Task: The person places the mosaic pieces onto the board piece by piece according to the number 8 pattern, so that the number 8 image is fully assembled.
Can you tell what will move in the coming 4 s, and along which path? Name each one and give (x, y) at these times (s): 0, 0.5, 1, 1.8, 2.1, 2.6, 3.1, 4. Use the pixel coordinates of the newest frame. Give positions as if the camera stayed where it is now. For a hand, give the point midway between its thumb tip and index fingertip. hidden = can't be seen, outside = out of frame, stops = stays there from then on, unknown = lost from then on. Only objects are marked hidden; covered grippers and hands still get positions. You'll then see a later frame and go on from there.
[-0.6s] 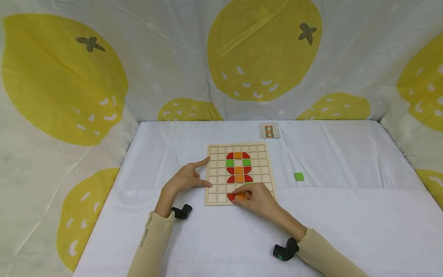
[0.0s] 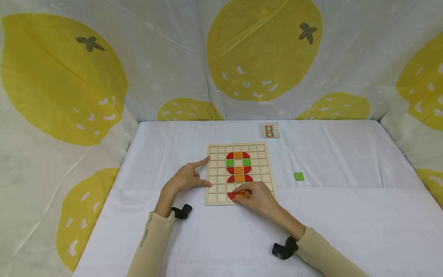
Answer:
green square mosaic tile: (299, 176) (299, 176) (299, 176) (299, 176) (299, 177) (298, 176) (297, 176) (267, 178)
right hand: (228, 198) (229, 198) (250, 192) (297, 179) (297, 177) (296, 178) (295, 178) (264, 180)

